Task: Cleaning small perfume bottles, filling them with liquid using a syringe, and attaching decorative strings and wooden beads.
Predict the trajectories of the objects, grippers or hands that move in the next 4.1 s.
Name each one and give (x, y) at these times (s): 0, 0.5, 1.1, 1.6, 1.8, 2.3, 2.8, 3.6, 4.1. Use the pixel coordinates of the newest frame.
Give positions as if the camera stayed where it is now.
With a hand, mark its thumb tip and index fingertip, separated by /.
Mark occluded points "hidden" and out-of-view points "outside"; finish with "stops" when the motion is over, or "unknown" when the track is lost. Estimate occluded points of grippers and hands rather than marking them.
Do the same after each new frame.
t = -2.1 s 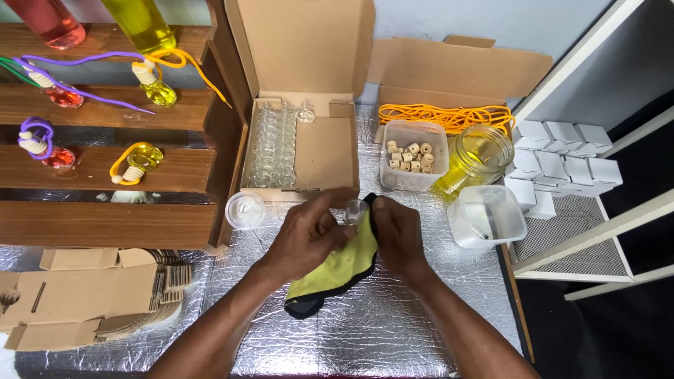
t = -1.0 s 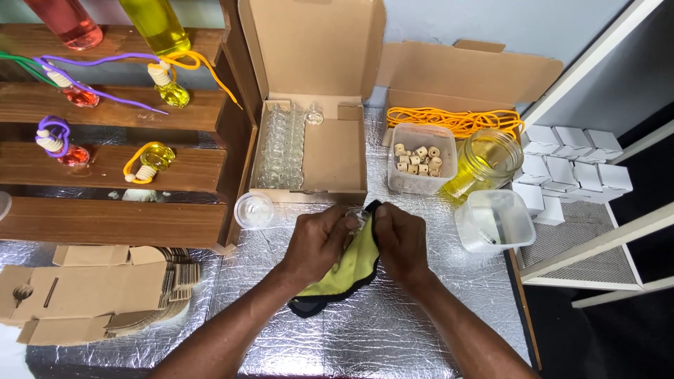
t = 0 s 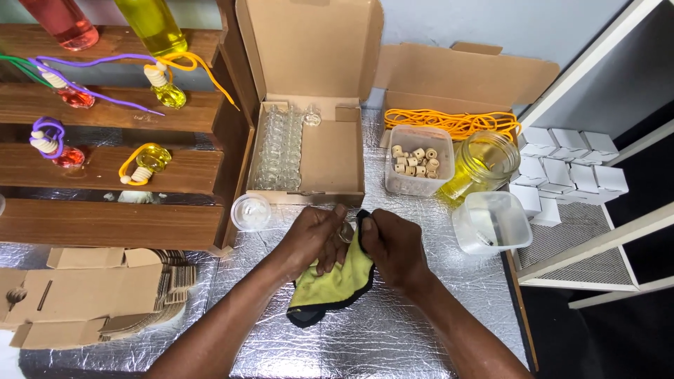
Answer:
small clear glass perfume bottle: (345, 231) (347, 226) (347, 206) (352, 216) (344, 200) (345, 212) (357, 223) (376, 239) (412, 220)
yellow-green cloth with black edging: (335, 276) (337, 274) (362, 243) (350, 257) (349, 251) (372, 252) (329, 254) (175, 320) (175, 320)
left hand: (345, 202)/(349, 239) (343, 208)/(350, 238) (336, 198)/(347, 209) (346, 213)/(360, 203) (330, 201)/(343, 192) (356, 213)/(350, 193) (344, 247)/(355, 209) (381, 245)/(382, 235) (426, 230)/(417, 214)
right hand: (367, 217)/(374, 242) (371, 216)/(371, 241) (406, 201)/(394, 208) (369, 214)/(374, 210) (367, 213)/(369, 213) (376, 244)/(377, 228) (310, 169)/(278, 157) (445, 127)/(426, 129) (642, 84)/(648, 68)

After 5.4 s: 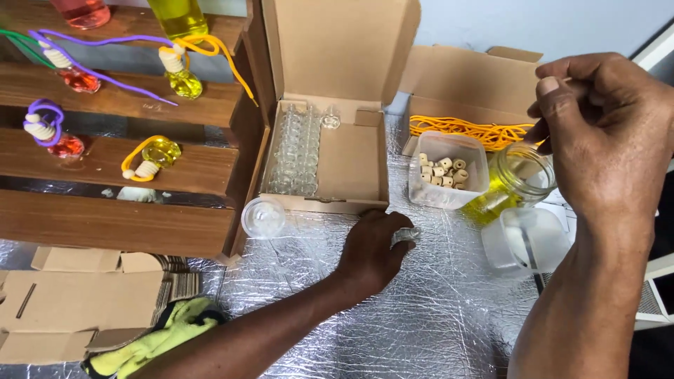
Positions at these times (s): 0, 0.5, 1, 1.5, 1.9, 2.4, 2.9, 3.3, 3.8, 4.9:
small clear glass perfume bottle: (403, 237) (404, 236) (403, 235) (406, 235) (407, 235) (408, 235) (428, 244) hidden hidden hidden
clear plastic syringe: (527, 247) (527, 247) (527, 247) (520, 241) (514, 236) (541, 197) (572, 152) (549, 159) (537, 160) hidden
left hand: (412, 245)/(412, 230) (409, 246)/(410, 225) (409, 246)/(410, 223) (409, 246)/(412, 225) (408, 248)/(413, 226) (408, 247)/(414, 226) (446, 253)/(438, 217) (501, 238)/(492, 224) (538, 173)/(528, 164) (526, 161)/(521, 159)
right hand: (549, 78)/(543, 74) (563, 76)/(553, 73) (602, 133)/(590, 137) (514, 241)/(499, 244) (517, 231)/(512, 223) (502, 246)/(488, 234) (579, 142)/(591, 131) (558, 155)/(574, 151) (547, 169)/(547, 158) (536, 177)/(545, 178)

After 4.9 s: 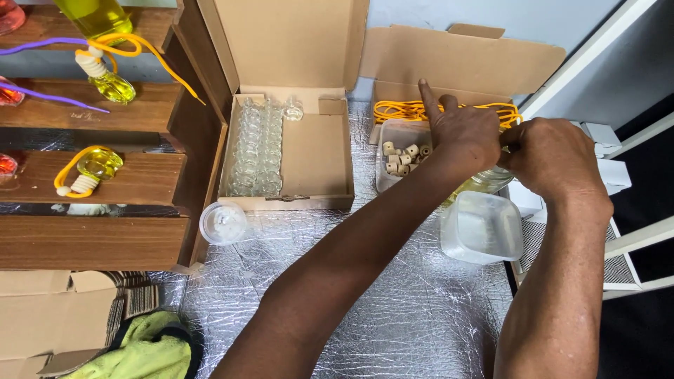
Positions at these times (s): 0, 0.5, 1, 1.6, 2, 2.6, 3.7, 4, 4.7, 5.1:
clear plastic syringe: hidden hidden hidden hidden hidden hidden (517, 132) (529, 124) (556, 134) (492, 152)
left hand: (485, 144)/(482, 141) (486, 142)/(478, 142) (490, 142)/(478, 142) (491, 141)/(480, 141) (493, 141)/(480, 144) (493, 138)/(478, 142) (503, 153)/(489, 147) (508, 142)/(495, 140) (405, 214)/(393, 186) (371, 243)/(363, 218)
right hand: (496, 159)/(505, 159) (503, 159)/(507, 161) (501, 157)/(507, 159) (503, 154)/(510, 156) (501, 153)/(511, 152) (513, 146)/(508, 135) (543, 127)/(541, 119) (522, 136)/(543, 100) (545, 122)/(570, 120) (503, 136)/(576, 81)

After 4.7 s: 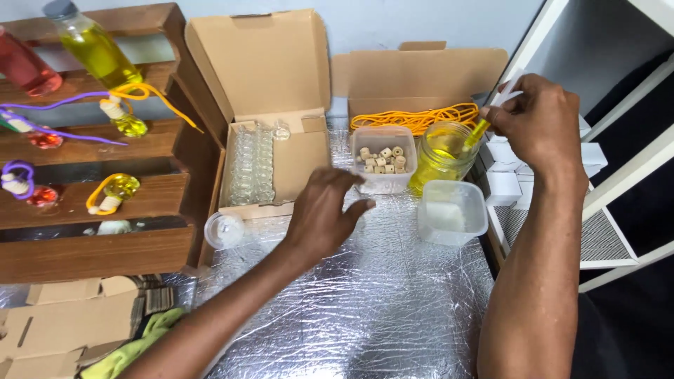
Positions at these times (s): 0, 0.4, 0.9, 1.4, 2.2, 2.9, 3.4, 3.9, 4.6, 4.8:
clear plastic syringe: (488, 118) (432, 135) (386, 187) (378, 183) (374, 188) (372, 189) (369, 191) stops
left hand: (375, 201)/(363, 179) (355, 234)/(346, 214) (353, 241)/(355, 227) (354, 237)/(355, 227) (347, 233)/(352, 221) (351, 234)/(354, 226) (350, 234)/(352, 226) (346, 232)/(348, 217) (348, 238)/(349, 219) (347, 238)/(349, 220)
right hand: (482, 110)/(500, 105) (434, 123)/(486, 73) (389, 177)/(405, 153) (372, 184)/(415, 140) (366, 193)/(408, 144) (370, 195)/(407, 145) (368, 197)/(402, 147) (367, 199)/(418, 148) stops

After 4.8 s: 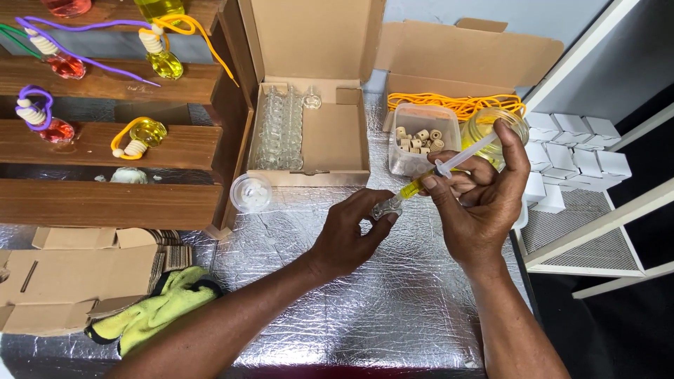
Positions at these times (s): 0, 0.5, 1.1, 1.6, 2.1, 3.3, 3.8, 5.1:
right hand: (426, 177)/(499, 130) (425, 177)/(494, 127) (425, 176)/(492, 125) (426, 176)/(489, 125) (424, 176)/(485, 124) (425, 176)/(474, 126) (426, 176)/(472, 127) (425, 175)/(463, 130)

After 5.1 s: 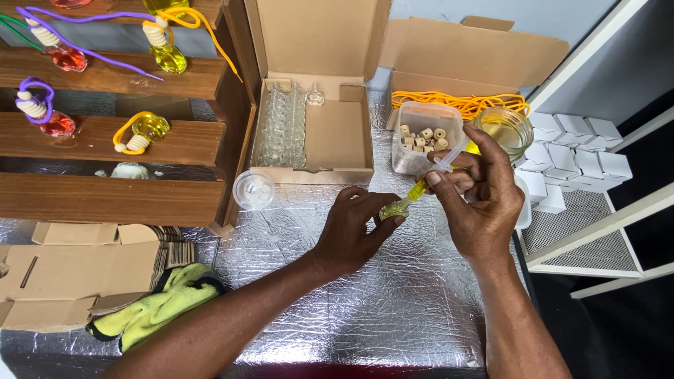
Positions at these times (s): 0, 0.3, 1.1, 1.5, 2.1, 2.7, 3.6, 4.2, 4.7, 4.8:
clear plastic syringe: (436, 172) (436, 172) (433, 173) (433, 173) (430, 175) (426, 181) (466, 146) (550, 100) (516, 119) (518, 118)
left hand: (401, 218)/(400, 202) (401, 218)/(400, 203) (401, 219)/(401, 202) (401, 219)/(401, 202) (401, 219)/(401, 202) (400, 220)/(402, 203) (387, 228)/(388, 203) (449, 228)/(438, 223) (506, 120)/(502, 106) (507, 121)/(506, 115)
right hand: (431, 174)/(470, 128) (431, 173)/(468, 129) (431, 174)/(459, 135) (429, 174)/(454, 138) (430, 174)/(449, 143) (432, 173)/(441, 149) (473, 136)/(491, 113) (553, 85)/(568, 72) (525, 115)/(524, 101) (522, 121)/(521, 105)

